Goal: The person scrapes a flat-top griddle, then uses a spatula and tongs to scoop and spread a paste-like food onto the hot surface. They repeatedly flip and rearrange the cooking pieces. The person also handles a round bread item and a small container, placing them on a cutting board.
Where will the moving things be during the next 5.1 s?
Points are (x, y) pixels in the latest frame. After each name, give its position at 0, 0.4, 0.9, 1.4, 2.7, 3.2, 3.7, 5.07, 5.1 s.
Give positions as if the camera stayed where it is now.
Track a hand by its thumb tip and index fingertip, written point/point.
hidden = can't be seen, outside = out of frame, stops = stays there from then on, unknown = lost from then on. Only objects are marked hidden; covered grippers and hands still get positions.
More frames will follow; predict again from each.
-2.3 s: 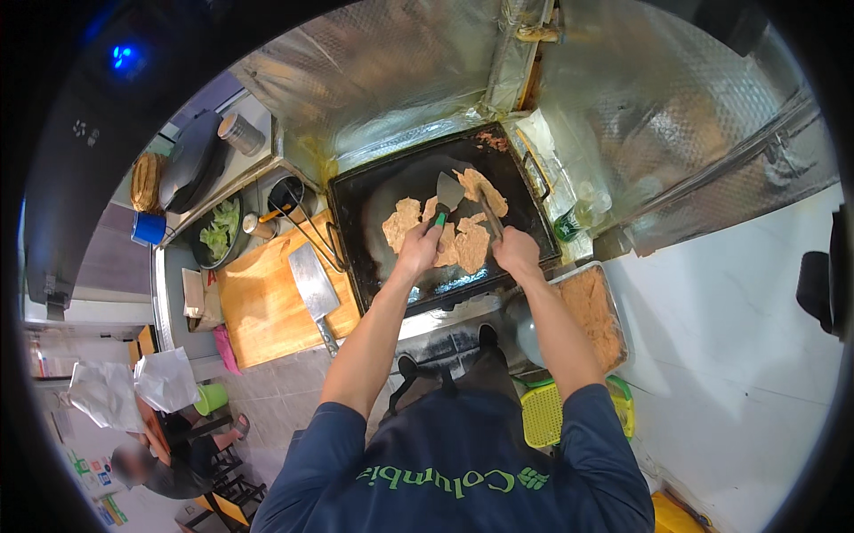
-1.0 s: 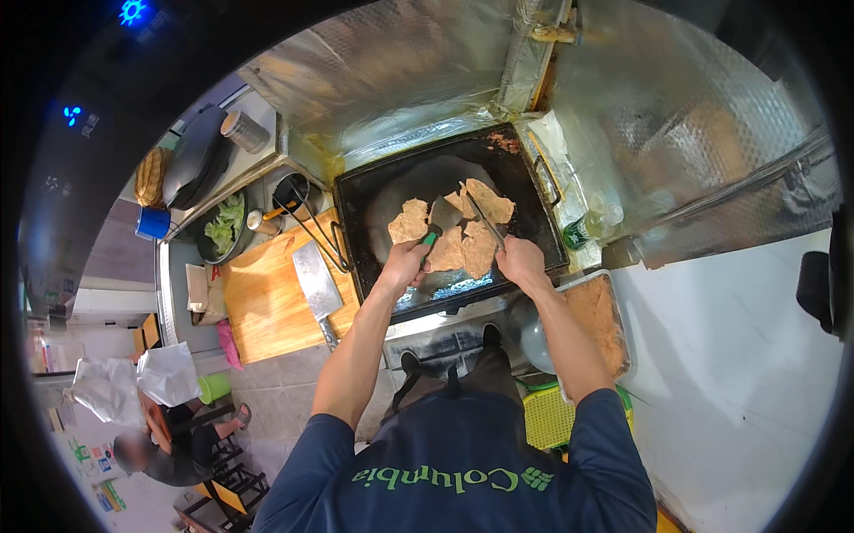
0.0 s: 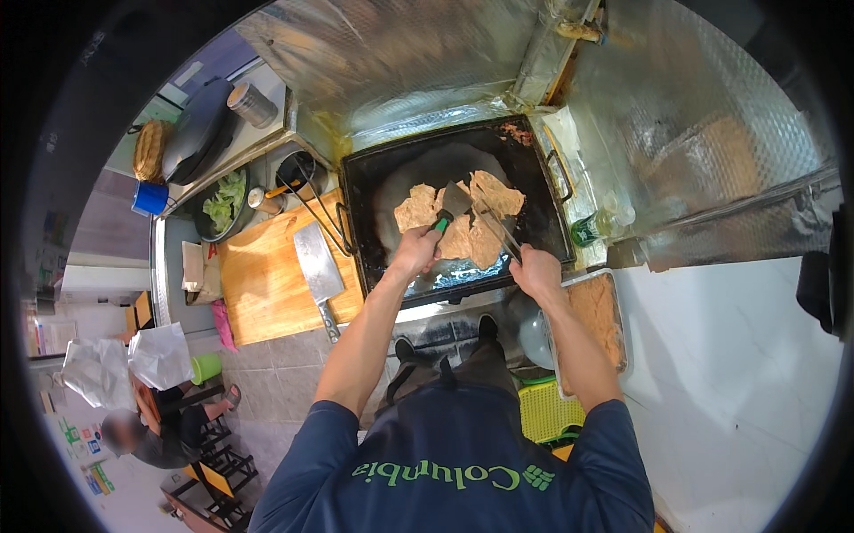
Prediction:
green-handled metal spatula: (450, 211) (454, 209) (452, 209) (461, 189) (456, 177) (453, 184) (456, 206) (447, 219) (448, 219)
metal tongs: (502, 233) (505, 210) (500, 224) (505, 205) (500, 200) (505, 217) (538, 236) (512, 235) (507, 235)
left hand: (438, 230)/(441, 240) (440, 229)/(444, 236) (440, 230)/(442, 239) (450, 214)/(451, 219) (450, 204)/(442, 197) (440, 207)/(443, 216) (441, 234)/(443, 240) (436, 239)/(439, 246) (435, 239)/(439, 247)
right hand: (515, 260)/(526, 257) (511, 233)/(519, 232) (514, 250)/(521, 251) (512, 228)/(520, 229) (502, 226)/(512, 227) (510, 237)/(520, 238) (544, 267)/(553, 267) (520, 268)/(529, 268) (516, 266)/(524, 266)

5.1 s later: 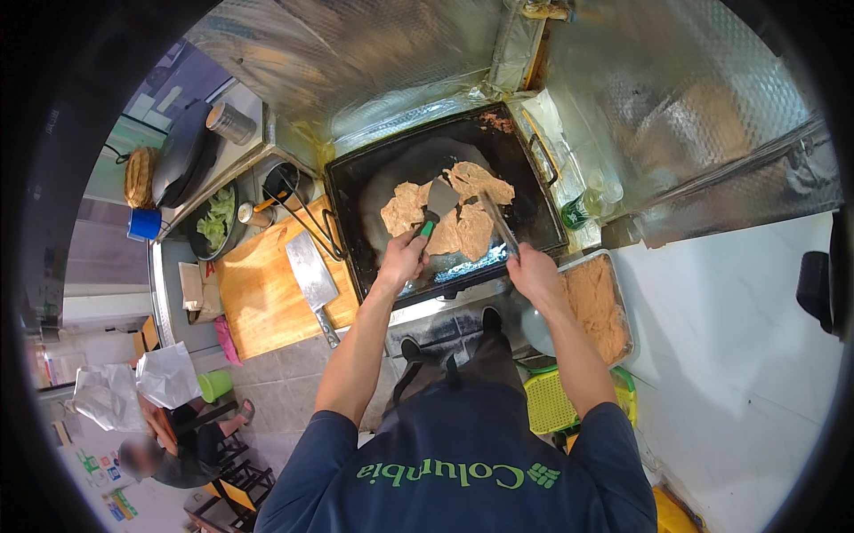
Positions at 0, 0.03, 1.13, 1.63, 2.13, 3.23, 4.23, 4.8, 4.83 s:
green-handled metal spatula: (434, 215) (435, 214) (443, 229) (445, 236) (446, 228) (382, 239) (357, 243) (382, 227) (382, 227)
metal tongs: (502, 225) (497, 225) (515, 238) (516, 249) (518, 235) (473, 239) (582, 339) (590, 369) (590, 368)
left hand: (425, 236)/(429, 243) (424, 236)/(428, 243) (438, 264)/(436, 264) (435, 267)/(433, 264) (434, 257)/(432, 259) (382, 272)/(382, 266) (343, 265)/(348, 275) (363, 250)/(368, 256) (363, 250)/(368, 256)
right hand: (513, 257)/(522, 257) (509, 255)/(518, 255) (527, 269)/(539, 268) (529, 279)/(541, 278) (532, 263)/(544, 261) (488, 263)/(499, 260) (572, 361)/(573, 366) (577, 384)/(578, 391) (576, 384)/(578, 391)

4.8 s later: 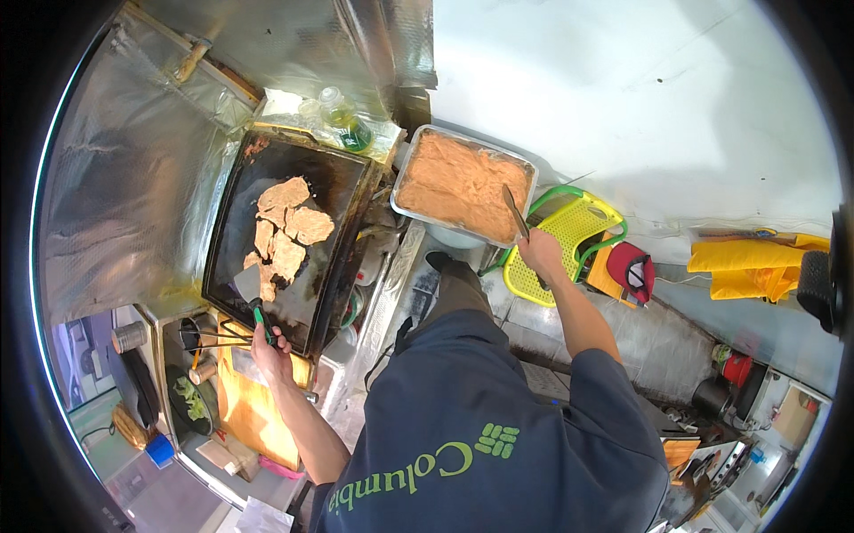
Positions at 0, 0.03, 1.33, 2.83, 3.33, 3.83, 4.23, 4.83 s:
green-handled metal spatula: (252, 297) (252, 298) (256, 310) (260, 267) (265, 282) (260, 278) (257, 266) (247, 271)
metal tongs: (518, 217) (517, 216) (546, 226) (314, 222) (304, 227) (290, 219) (290, 215) (275, 229)
small angular meat slice: (264, 239) (264, 239) (264, 239) (232, 244) stops
left hand: (257, 323)/(265, 323) (257, 324)/(265, 324) (263, 331)/(268, 330) (271, 289)/(270, 290) (269, 303)/(277, 299) (270, 297)/(281, 301) (268, 284)/(279, 287) (256, 287)/(264, 288)
right hand: (520, 240)/(530, 242) (520, 239)/(530, 242) (544, 239)/(544, 249) (326, 234)/(337, 239) (320, 237)/(332, 231) (310, 229)/(320, 221) (314, 223)/(323, 216) (295, 232)/(304, 224)

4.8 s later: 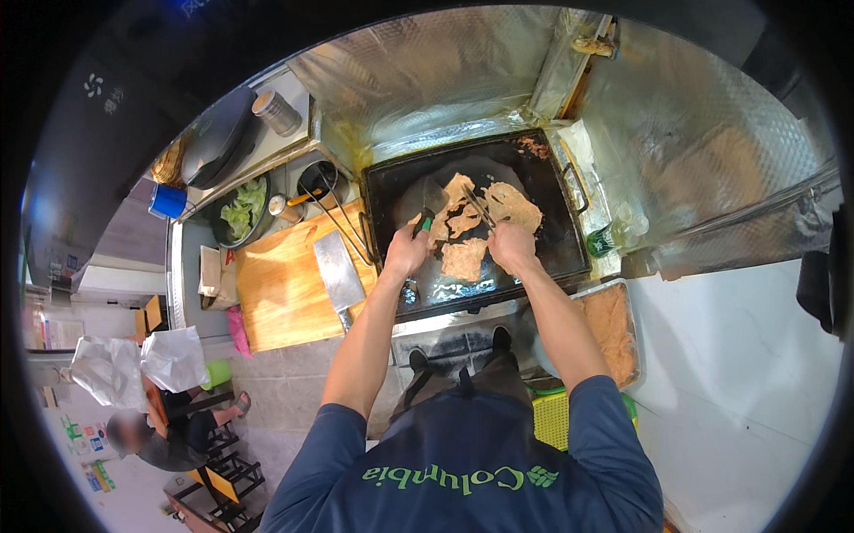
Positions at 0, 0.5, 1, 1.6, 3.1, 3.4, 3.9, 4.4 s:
green-handled metal spatula: (430, 209) (424, 217) (422, 231) (409, 250) (431, 270) (428, 272) (422, 260) (424, 225)
metal tongs: (482, 213) (489, 232) (486, 235) (494, 246) (491, 283) (477, 293) (492, 288) (494, 223)
left hand: (424, 230)/(423, 234) (417, 242)/(423, 245) (411, 258)/(415, 262) (402, 272)/(406, 275) (418, 297)/(420, 301) (416, 294)/(421, 297) (415, 287)/(420, 290) (418, 249)/(421, 253)
right hand: (493, 236)/(502, 238) (504, 261)/(512, 261) (504, 265)/(512, 263) (508, 276)/(518, 274) (501, 314)/(505, 324) (493, 320)/(504, 320) (507, 317)/(518, 314) (500, 247)/(508, 248)

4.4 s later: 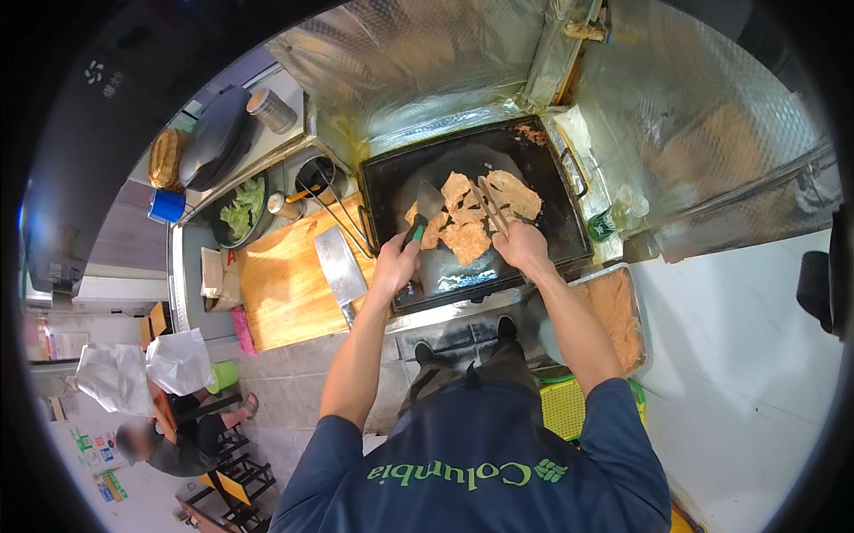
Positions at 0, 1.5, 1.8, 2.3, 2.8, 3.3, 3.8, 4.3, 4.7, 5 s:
green-handled metal spatula: (423, 216) (432, 231) (432, 234) (420, 252) (406, 254) (400, 252) (416, 254) (412, 253) (396, 249) (391, 241)
metal tongs: (492, 211) (551, 228) (551, 232) (551, 232) (551, 232) (551, 232) (551, 232) (551, 213) (602, 322) (621, 387)
oil bottle with green label: (612, 219) (612, 219) (609, 217) (491, 282) (483, 274) (588, 224) (615, 213) stops
left hand: (418, 240)/(421, 244) (422, 252)/(425, 253) (422, 262)/(423, 262) (412, 283)/(412, 279) (401, 285)/(402, 279) (397, 282)/(398, 277) (413, 286)/(413, 278) (407, 286)/(409, 279) (384, 273)/(390, 280) (376, 262)/(381, 270)
right hand: (501, 235)/(508, 235) (558, 235)/(581, 235) (600, 212)/(622, 209) (478, 256)/(473, 264) (470, 252)/(467, 260) (577, 211)/(598, 210) (596, 232)/(610, 227) (548, 241)/(564, 243) (595, 337)/(591, 339) (612, 390)/(605, 396)

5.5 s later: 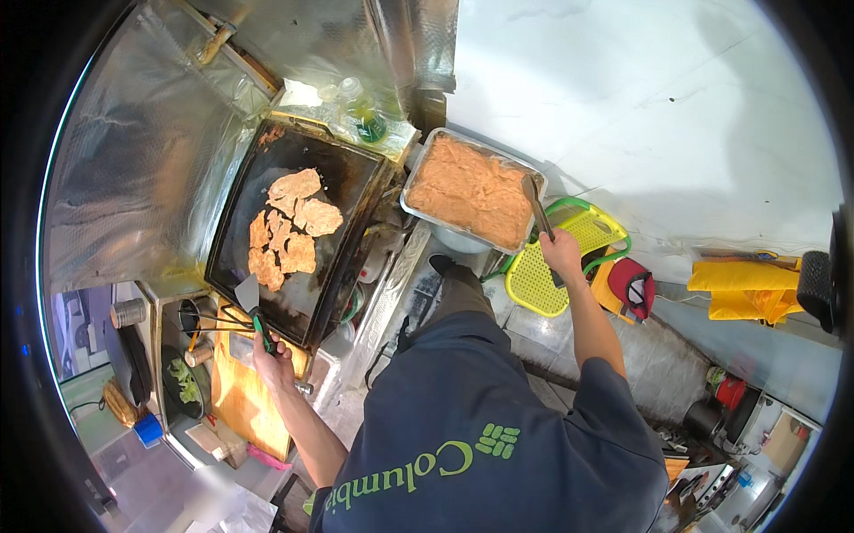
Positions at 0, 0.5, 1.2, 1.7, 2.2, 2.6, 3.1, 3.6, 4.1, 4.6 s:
green-handled metal spatula: (252, 308) (254, 313) (257, 309) (256, 294) (260, 294) (257, 294) (258, 297) (287, 262) (257, 262) (264, 251)
metal tongs: (542, 220) (525, 211) (535, 226) (516, 226) (514, 219) (532, 232) (528, 213) (364, 193) (318, 194) (308, 197)
small rounded meat scrap: hidden hidden hidden hidden hidden (519, 201) (495, 168) (327, 171) (289, 181) (286, 189)
left hand: (256, 332)/(264, 330) (264, 335)/(272, 334) (260, 331)/(268, 331) (258, 318)/(266, 316) (261, 318)/(269, 317) (259, 317)/(267, 316) (267, 316)/(274, 316) (299, 284)/(306, 278) (266, 275)/(268, 278) (276, 273)/(277, 275)
right hand: (544, 232)/(550, 239) (534, 223)/(540, 236) (541, 246)/(551, 251) (523, 248)/(533, 255) (523, 241)/(533, 249) (535, 243)/(536, 257) (539, 237)/(540, 248) (393, 199)/(401, 206) (347, 199)/(358, 204) (339, 202)/(354, 205)

